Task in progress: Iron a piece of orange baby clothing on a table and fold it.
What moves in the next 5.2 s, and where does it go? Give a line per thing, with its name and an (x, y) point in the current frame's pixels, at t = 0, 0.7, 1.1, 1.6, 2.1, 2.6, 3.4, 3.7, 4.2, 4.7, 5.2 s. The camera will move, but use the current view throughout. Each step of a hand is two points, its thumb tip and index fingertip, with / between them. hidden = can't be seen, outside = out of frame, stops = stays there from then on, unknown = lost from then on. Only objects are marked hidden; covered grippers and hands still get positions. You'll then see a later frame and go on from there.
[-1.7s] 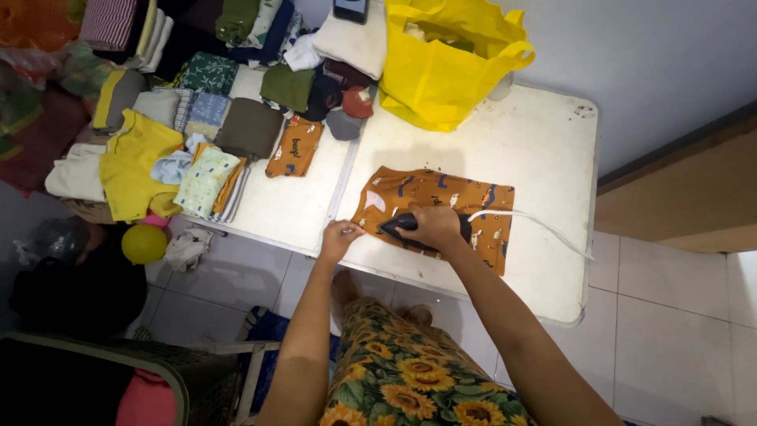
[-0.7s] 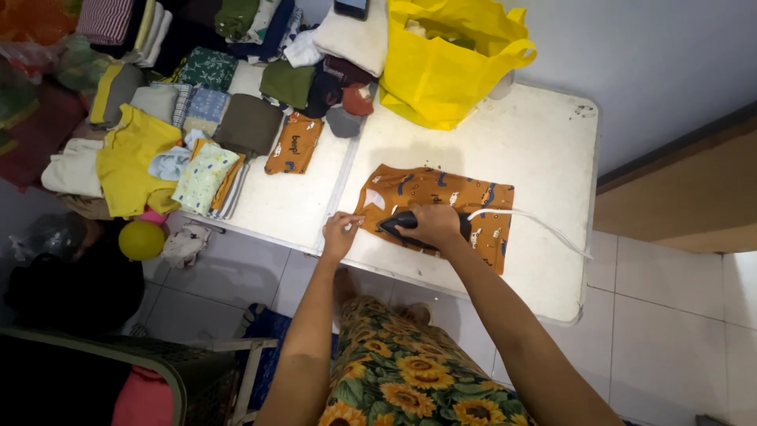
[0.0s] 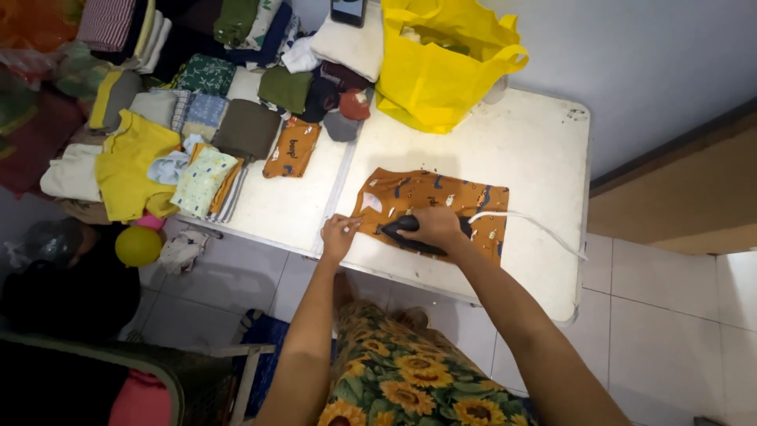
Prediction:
black clothes iron: (423, 233) (445, 241) (444, 238) (445, 234) (445, 229) (445, 231) (457, 236) (461, 237) stops
right hand: (398, 235)/(414, 222) (417, 239)/(439, 228) (414, 240)/(434, 226) (416, 231)/(433, 219) (415, 226)/(435, 217) (415, 226)/(435, 218) (424, 229)/(447, 225) (429, 234)/(454, 229) (434, 235)/(458, 229) (432, 230)/(456, 228) (429, 227)/(452, 226)

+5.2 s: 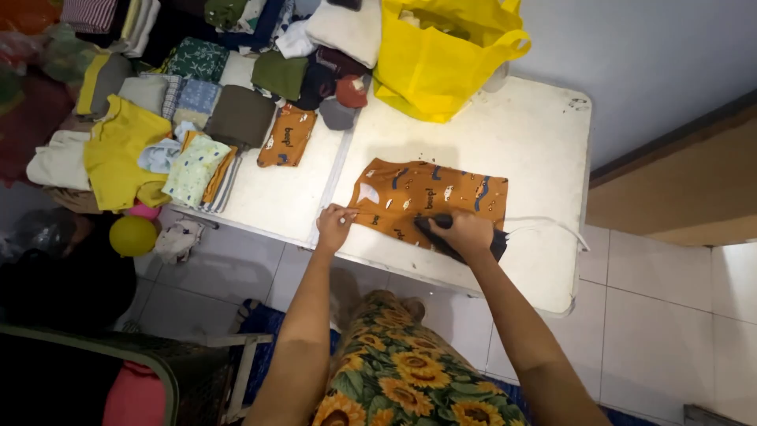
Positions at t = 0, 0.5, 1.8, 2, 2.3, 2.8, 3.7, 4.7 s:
black clothes iron: (461, 238) (465, 238) (464, 237) (463, 237) (459, 234) (443, 232) (453, 233) (421, 233)
right hand: (427, 223)/(451, 222) (433, 229)/(455, 226) (431, 225)/(457, 225) (433, 225)/(458, 222) (428, 225)/(450, 221) (412, 223)/(434, 218) (420, 225)/(445, 223) (389, 226)/(411, 219)

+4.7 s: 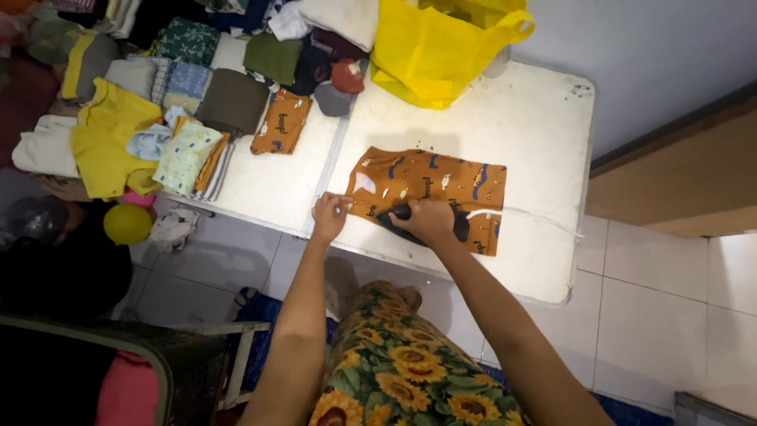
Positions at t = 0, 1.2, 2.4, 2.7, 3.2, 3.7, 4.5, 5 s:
black clothes iron: (421, 224) (436, 227) (461, 226) (464, 226) (466, 228) (516, 203) (572, 204) (576, 222)
right hand: (389, 216)/(411, 209) (402, 220)/(421, 211) (427, 215)/(452, 214) (429, 219)/(453, 213) (431, 217)/(453, 212) (513, 173)/(522, 181) (594, 190)/(582, 197) (599, 217)/(583, 221)

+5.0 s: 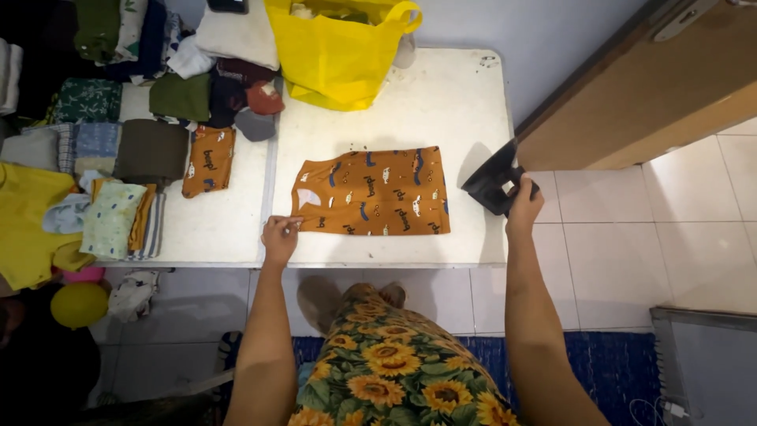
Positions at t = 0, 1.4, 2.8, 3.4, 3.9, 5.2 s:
black clothes iron: (499, 182) (498, 220) stops
orange printed baby shirt: (373, 193) (373, 193) (370, 221) (369, 216) (366, 219) (367, 225)
left hand: (295, 222)/(302, 217) (297, 222)/(299, 218) (309, 190)/(313, 182) (307, 189)/(308, 184) (304, 201)/(304, 197) (297, 224)/(298, 217)
right hand: (526, 173)/(515, 179) (492, 243)/(494, 246) (412, 180)/(406, 165) (412, 174)/(413, 174) (414, 209)/(416, 200) (433, 240)/(424, 219)

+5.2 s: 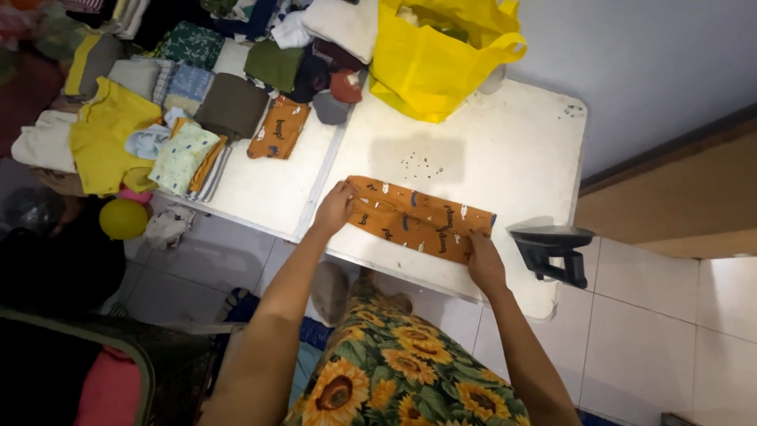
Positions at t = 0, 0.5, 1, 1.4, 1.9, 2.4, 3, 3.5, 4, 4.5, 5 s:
left hand: (352, 200)/(355, 194) (354, 190)/(352, 186) (361, 191)/(361, 185) (360, 191)/(360, 186) (397, 207)/(404, 203) (424, 241)/(430, 213) (380, 222)/(374, 194) (351, 218)/(339, 194) (345, 222)/(334, 196) stops
right hand: (475, 254)/(472, 230) (477, 254)/(472, 233) (480, 257)/(475, 240) (482, 259)/(474, 243) (482, 264)/(476, 248) (428, 227)/(437, 205) (487, 251)/(488, 250) (541, 270)/(560, 279) (559, 259)/(574, 263) (557, 257)/(558, 259) (558, 257)/(560, 259)

